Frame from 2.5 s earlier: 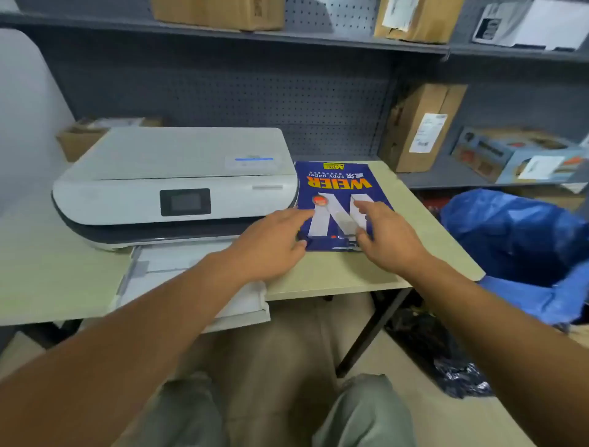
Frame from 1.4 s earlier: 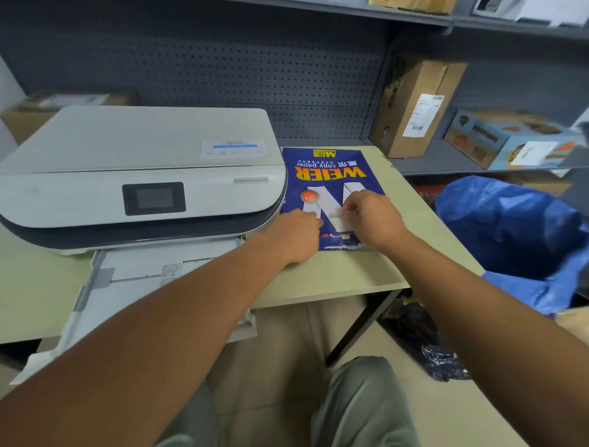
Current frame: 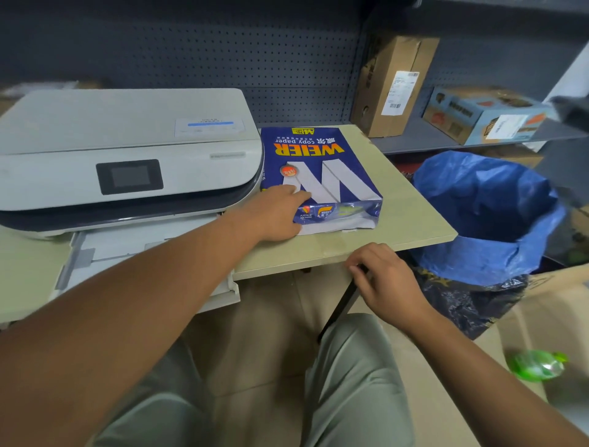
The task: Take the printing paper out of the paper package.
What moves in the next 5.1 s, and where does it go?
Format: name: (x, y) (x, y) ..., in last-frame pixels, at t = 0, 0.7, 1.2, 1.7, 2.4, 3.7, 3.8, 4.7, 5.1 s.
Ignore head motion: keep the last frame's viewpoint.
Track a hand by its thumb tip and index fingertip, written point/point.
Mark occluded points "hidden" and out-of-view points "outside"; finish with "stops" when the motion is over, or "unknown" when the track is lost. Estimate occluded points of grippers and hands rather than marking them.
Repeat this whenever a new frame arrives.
blue copy paper package: (318, 175) (320, 171) (317, 170) (315, 168) (314, 168) (309, 166) (309, 166) (313, 171) (317, 176)
left hand: (300, 222)/(306, 195) (291, 188)/(300, 183) (297, 199)/(301, 195) (297, 208)/(311, 188) (297, 205)/(300, 187) (306, 208)/(305, 193) (309, 207)/(308, 191) (314, 222)/(327, 192) (311, 228)/(327, 196)
right hand: (354, 268)/(351, 268) (341, 218)/(336, 207) (335, 216)/(330, 218) (335, 205)/(327, 205) (337, 212)/(328, 201) (330, 203)/(324, 203) (330, 203)/(324, 202) (346, 215)/(337, 206) (353, 223)/(343, 215)

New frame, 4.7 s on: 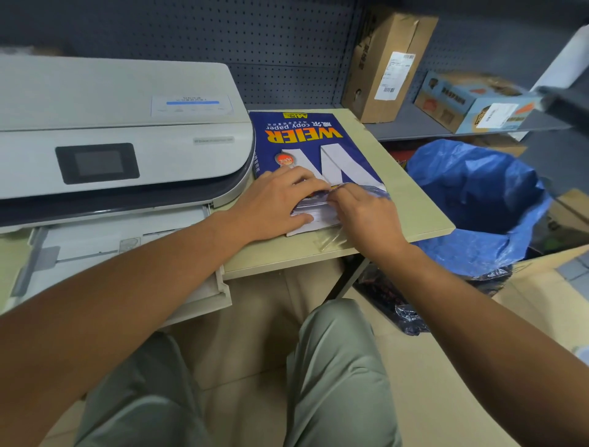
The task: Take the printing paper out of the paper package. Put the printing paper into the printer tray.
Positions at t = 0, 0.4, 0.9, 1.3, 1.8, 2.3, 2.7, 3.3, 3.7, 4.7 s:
blue copy paper package: (313, 160) (316, 165) (319, 168) (321, 169) (307, 178) stops
white printing paper: hidden (321, 211) (327, 219) (355, 225) (358, 251) (356, 267) (374, 285) (431, 331) (319, 294) (110, 360)
left hand: (310, 215)/(324, 183) (307, 222)/(325, 188) (304, 229)/(321, 190) (304, 230)/(324, 202) (292, 254)/(324, 235) (304, 274)/(326, 256) (323, 283)/(340, 271) (325, 329)/(368, 319) (231, 324)/(253, 293) outside/(49, 382)
right hand: (344, 207)/(335, 198) (352, 217)/(341, 207) (361, 214)/(354, 207) (384, 246)/(376, 233) (463, 255)/(446, 235) (391, 254)/(389, 232) (418, 271)/(410, 242) (507, 294)/(495, 261) (404, 265)/(384, 229) (195, 333)/(180, 289)

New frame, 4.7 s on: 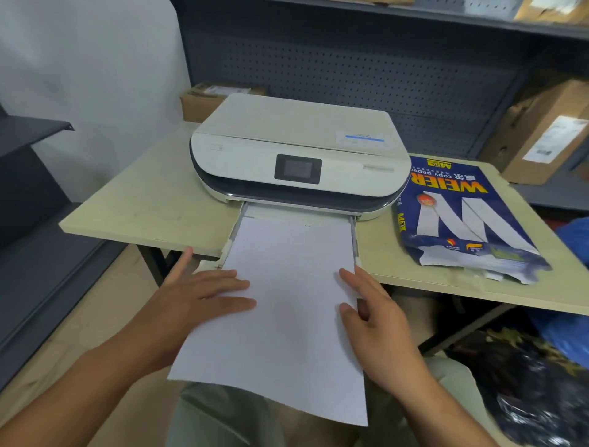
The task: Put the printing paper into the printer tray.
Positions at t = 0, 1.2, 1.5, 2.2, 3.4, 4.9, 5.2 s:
white printing paper: (290, 300) (291, 268) (291, 265) (290, 254) (291, 237) (292, 243) (291, 248)
white printer paper tray: (296, 218) (296, 218) (296, 218) (296, 218) (290, 255) (291, 262) (289, 268)
left hand: (233, 323)/(253, 299) (233, 288)/(262, 267) (238, 284)/(265, 265) (239, 308)/(252, 280) (258, 263)/(244, 213) (251, 275)/(241, 227) (248, 287)/(245, 237)
right hand: (344, 306)/(340, 270) (308, 360)/(320, 283) (306, 356)/(316, 287) (310, 319)/(331, 289) (315, 272)/(334, 241) (317, 285)/(344, 237) (315, 297)/(339, 245)

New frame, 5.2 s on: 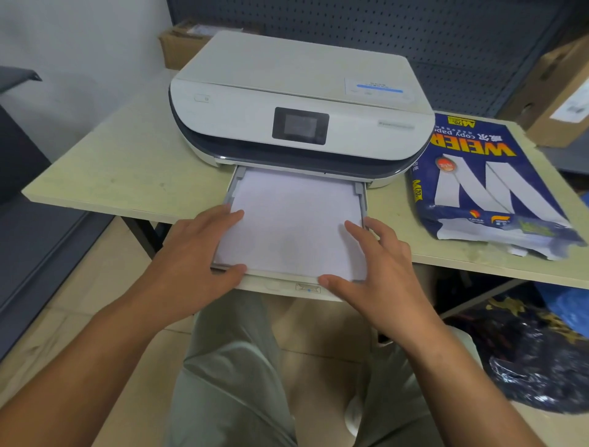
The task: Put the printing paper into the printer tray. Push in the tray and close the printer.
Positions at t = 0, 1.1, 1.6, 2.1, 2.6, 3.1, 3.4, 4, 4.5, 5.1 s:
white printing paper: (293, 221) (294, 220) (293, 220) (293, 221) (293, 212) (299, 199) (301, 193) (305, 184) (309, 177) hidden
white printer paper tray: (291, 244) (291, 244) (291, 244) (291, 244) (293, 232) (297, 221) (297, 215) (302, 195) (305, 186) (306, 181)
left hand: (243, 265)/(239, 208) (245, 270)/(248, 209) (246, 270)/(250, 211) (261, 296)/(261, 226) (264, 271)/(256, 203) (269, 242)/(260, 185) (274, 226)/(266, 171) (284, 202)/(282, 143) (287, 188)/(297, 137) (289, 180)/(290, 136)
right hand: (320, 277)/(348, 217) (324, 279)/(346, 218) (326, 279)/(345, 222) (309, 301)/(329, 218) (311, 277)/(335, 202) (316, 244)/(353, 169) (317, 228)/(355, 158) (319, 203)/(344, 141) (320, 193)/(339, 132) (322, 183)/(344, 130)

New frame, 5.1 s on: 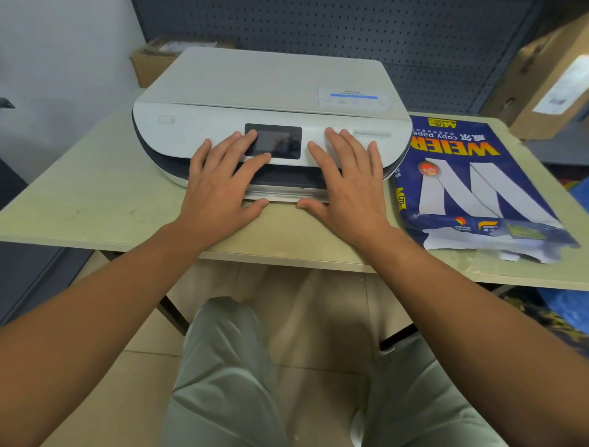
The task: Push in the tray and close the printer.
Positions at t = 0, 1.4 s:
right hand: (300, 199)/(318, 142) (315, 190)/(322, 143)

